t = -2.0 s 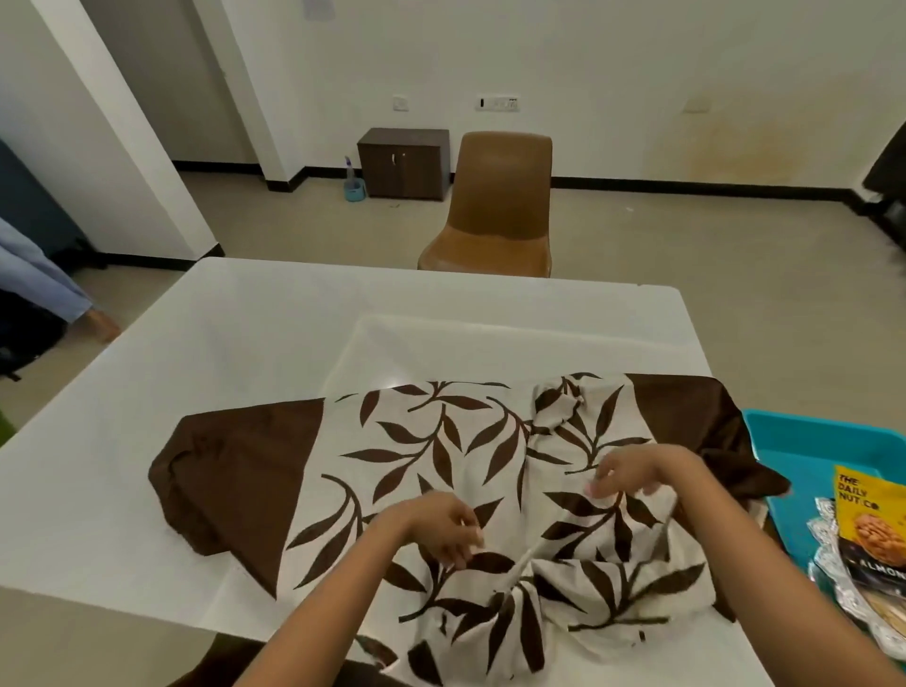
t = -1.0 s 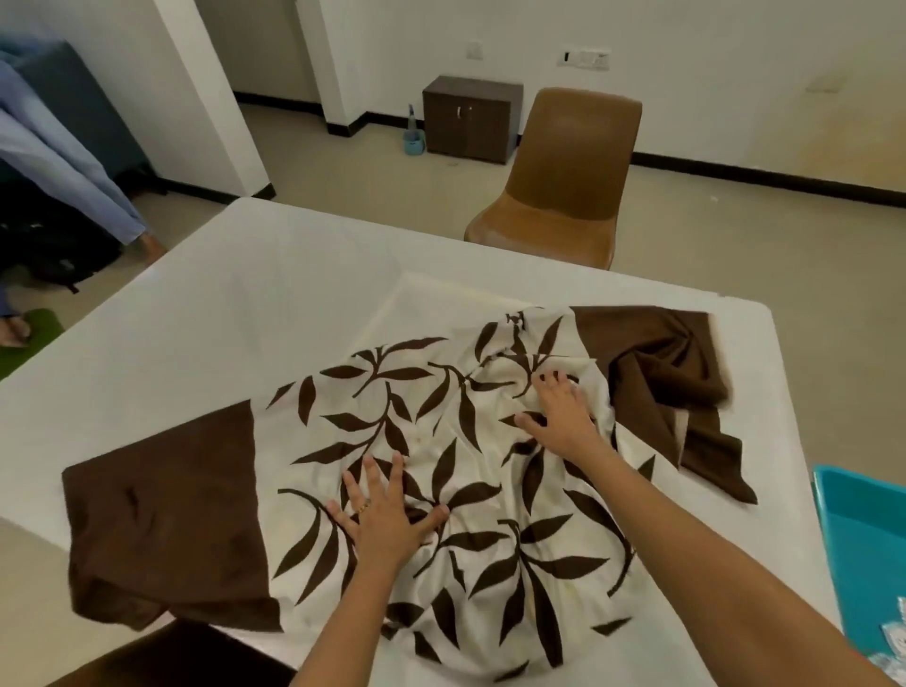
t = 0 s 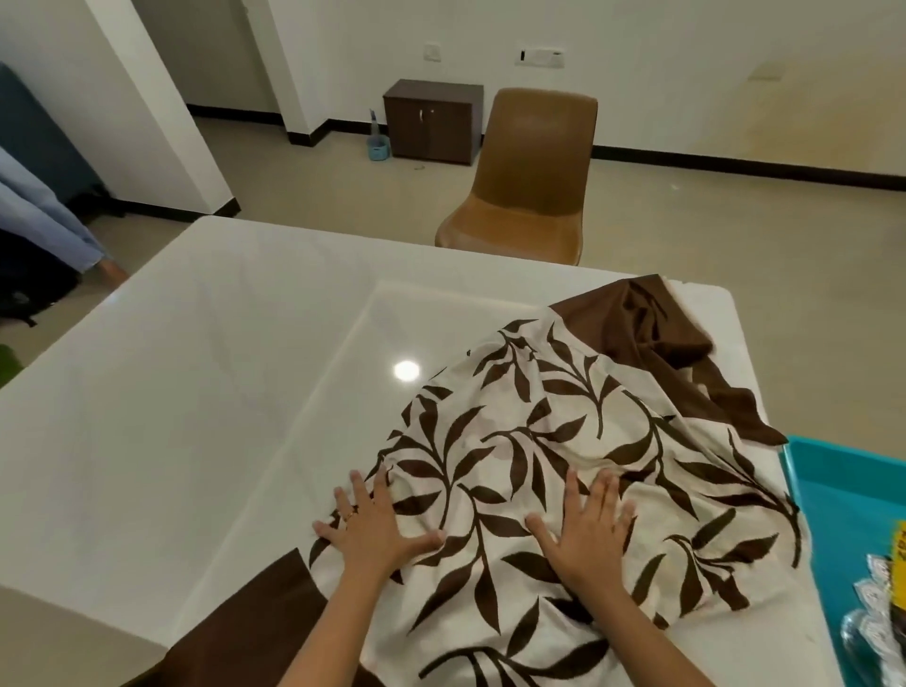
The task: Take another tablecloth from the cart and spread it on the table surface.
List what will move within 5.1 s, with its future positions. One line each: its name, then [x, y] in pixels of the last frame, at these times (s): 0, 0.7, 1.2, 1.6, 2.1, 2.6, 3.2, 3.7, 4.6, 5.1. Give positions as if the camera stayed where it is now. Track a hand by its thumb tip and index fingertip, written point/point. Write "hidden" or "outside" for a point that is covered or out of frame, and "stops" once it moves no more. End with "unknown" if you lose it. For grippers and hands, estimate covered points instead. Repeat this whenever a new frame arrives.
brown and cream leaf-print tablecloth: [531, 510] [625, 503] [585, 505] [578, 507] [602, 514] [581, 519] [574, 512] [563, 506] [550, 494] [538, 492]
left hand: [441, 519]/[373, 471] [475, 468]/[464, 484] [403, 437]/[386, 436] [336, 470]/[319, 460] [472, 597]/[415, 500] [308, 500]/[252, 475] [373, 473]/[348, 442] [405, 442]/[398, 406] [427, 421]/[426, 382] [404, 419]/[386, 386]
right hand: [539, 514]/[585, 470] [532, 517]/[582, 483] [565, 505]/[602, 457] [584, 496]/[620, 458] [523, 524]/[551, 474] [608, 514]/[640, 470] [591, 542]/[625, 492] [590, 540]/[623, 488] [591, 533]/[623, 482] [509, 399]/[538, 361]

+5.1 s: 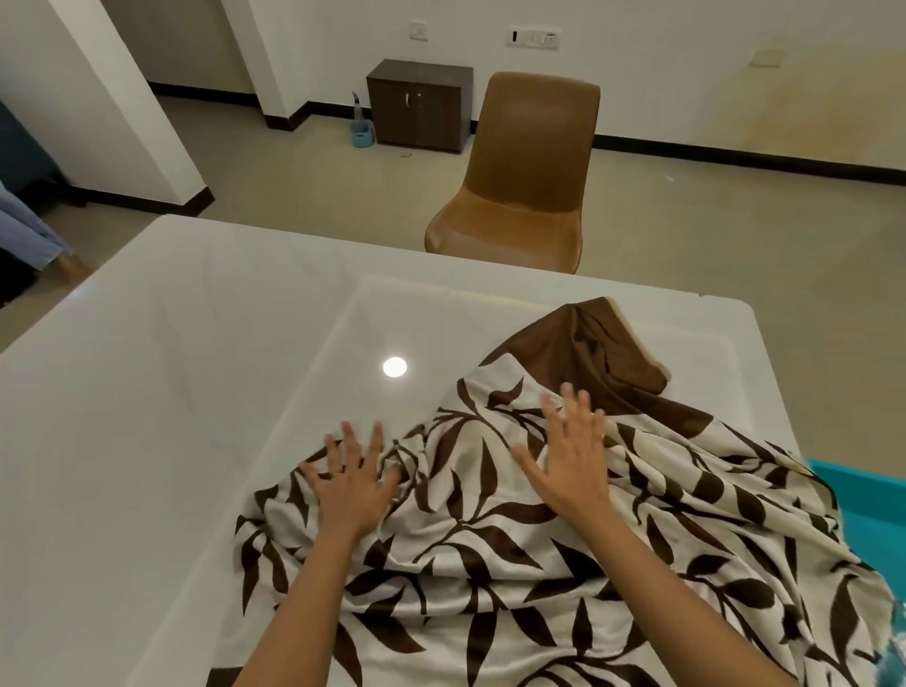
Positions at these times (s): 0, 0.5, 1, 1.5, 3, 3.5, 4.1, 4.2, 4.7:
brown and cream leaf-print tablecloth: [552, 552] [531, 559] [527, 542] [516, 543] [420, 495] [434, 501] [424, 498] [409, 487] [389, 497]
left hand: [394, 462]/[373, 422] [328, 455]/[289, 429] [461, 446]/[429, 406] [436, 426]/[412, 436] [381, 442]/[331, 420] [333, 454]/[286, 436] [324, 430]/[280, 411] [310, 409]/[278, 387] [340, 493]/[296, 455]
right hand: [517, 443]/[549, 395] [606, 438]/[640, 450] [527, 367]/[527, 362] [623, 464]/[650, 435] [528, 403]/[551, 374] [626, 413]/[653, 391] [587, 482]/[632, 459] [559, 478]/[607, 460] [597, 489]/[640, 464]

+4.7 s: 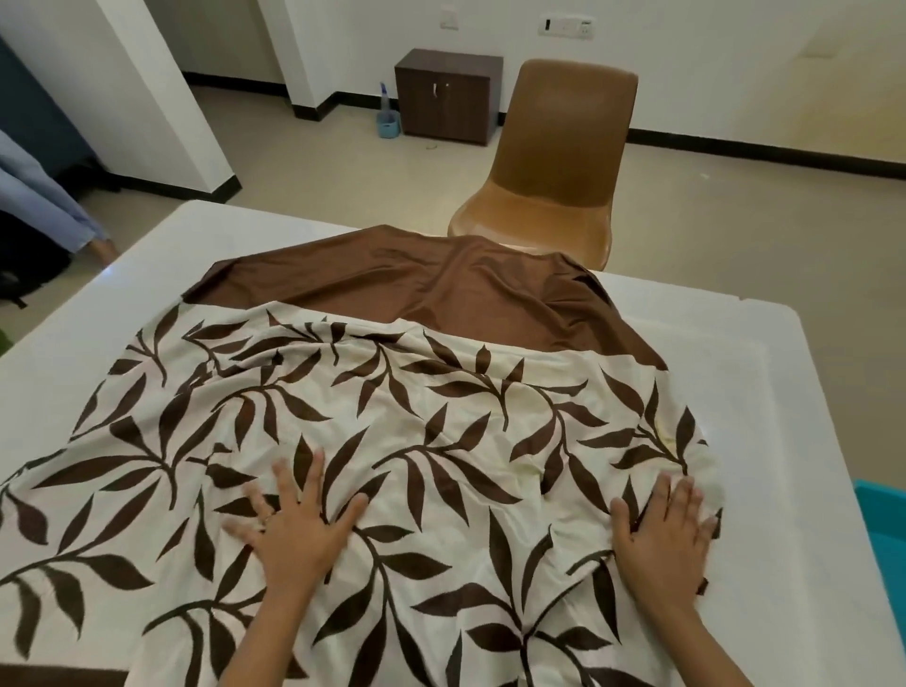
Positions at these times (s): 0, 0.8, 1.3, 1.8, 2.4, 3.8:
brown and cream leaf-print tablecloth: [403, 496] [444, 551] [449, 572] [439, 494] [445, 442] [445, 467]
left hand: [353, 489]/[310, 447] [307, 518]/[262, 492] [307, 608]/[246, 571] [344, 490]/[296, 457] [247, 464]/[232, 454] [204, 669]/[80, 620]
right hand: [623, 500]/[670, 476] [744, 549]/[793, 537] [597, 532]/[637, 492] [479, 511]/[500, 455] [420, 495]/[440, 438] [367, 604]/[365, 602]

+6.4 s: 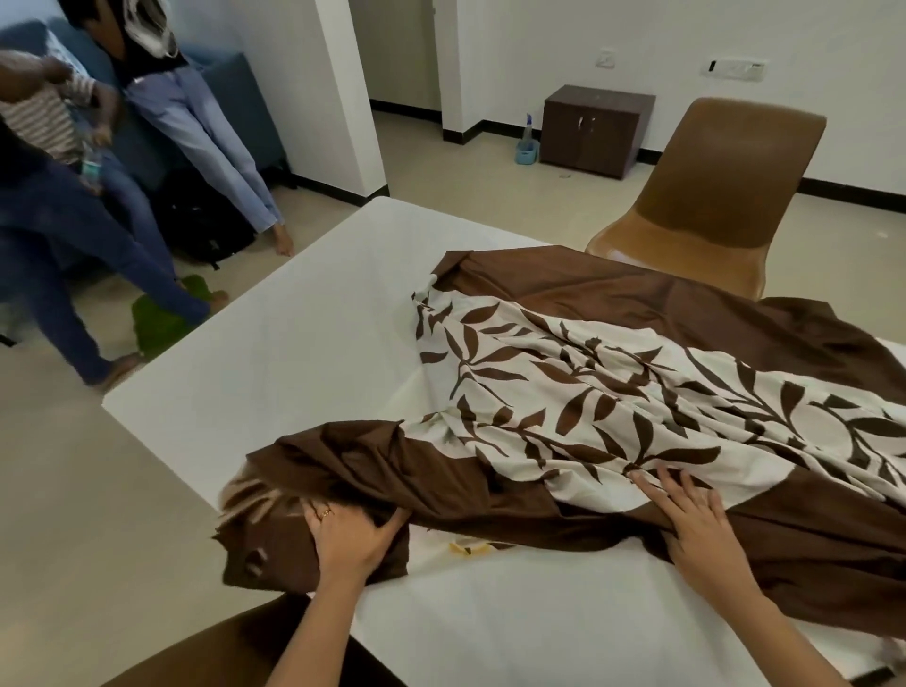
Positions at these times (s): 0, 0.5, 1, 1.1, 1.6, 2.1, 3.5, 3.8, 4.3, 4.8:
brown and cream leaf-print tablecloth: [609, 418] [610, 440] [610, 462] [595, 463] [582, 479] [564, 471] [545, 449] [555, 434] [593, 435] [600, 440]

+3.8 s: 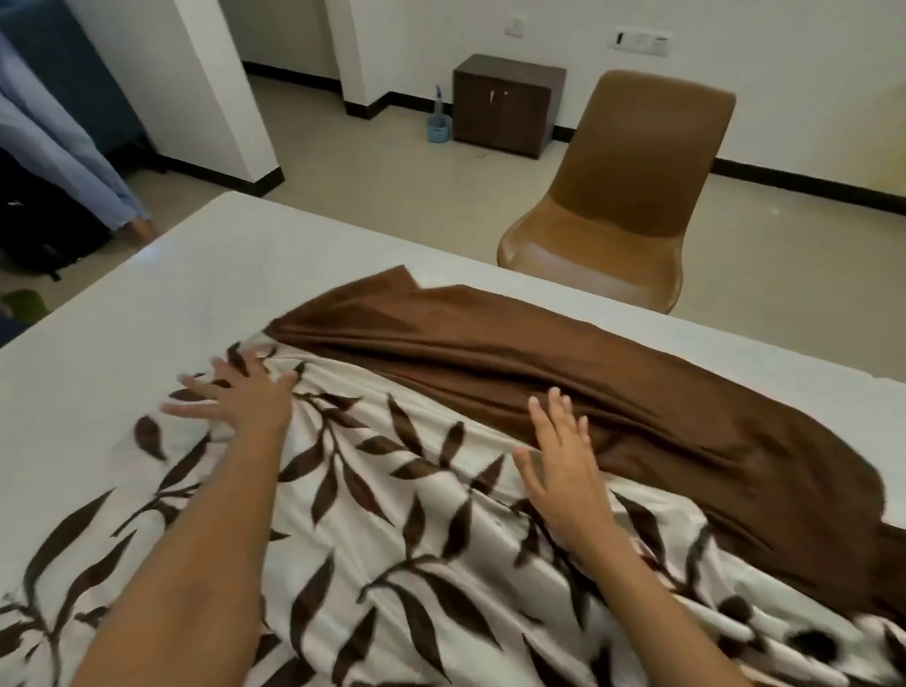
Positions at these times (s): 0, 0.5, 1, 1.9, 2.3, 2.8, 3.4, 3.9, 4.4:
brown and cream leaf-print tablecloth: [453, 538] [503, 534] [508, 561] outside outside outside outside outside outside
left hand: [294, 367]/[248, 341] [401, 473]/[361, 417] [527, 576]/[487, 495] outside outside outside outside outside/[394, 647] [712, 666]/[654, 551]
right hand: [524, 443]/[541, 398] [637, 506]/[701, 478] [754, 651]/[809, 603] outside outside outside outside outside outside

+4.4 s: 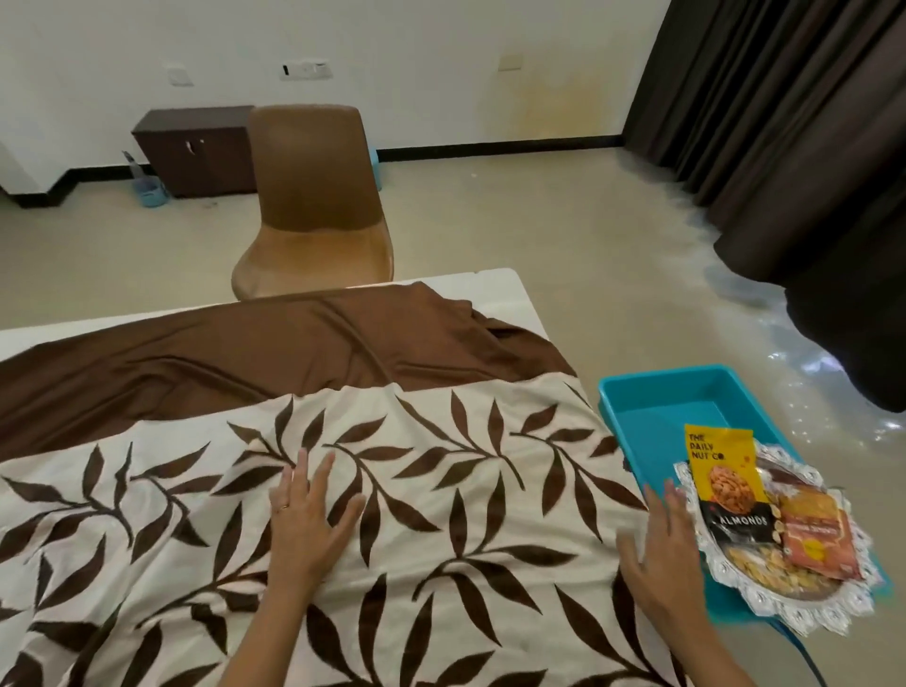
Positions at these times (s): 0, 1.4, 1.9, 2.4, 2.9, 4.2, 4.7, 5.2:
brown and cream leaf-print tablecloth: [326, 538] [354, 452] [342, 489] [367, 477] [355, 462] [213, 672] [200, 670] outside
left hand: [362, 490]/[330, 448] [338, 419]/[312, 426] [355, 425]/[328, 396] [349, 416]/[313, 390] [350, 401]/[313, 376] outside outside outside
right hand: [612, 508]/[631, 473] [409, 366]/[392, 351] [438, 390]/[442, 385] [520, 271]/[538, 243] [461, 326]/[474, 296] outside/[367, 610] outside outside

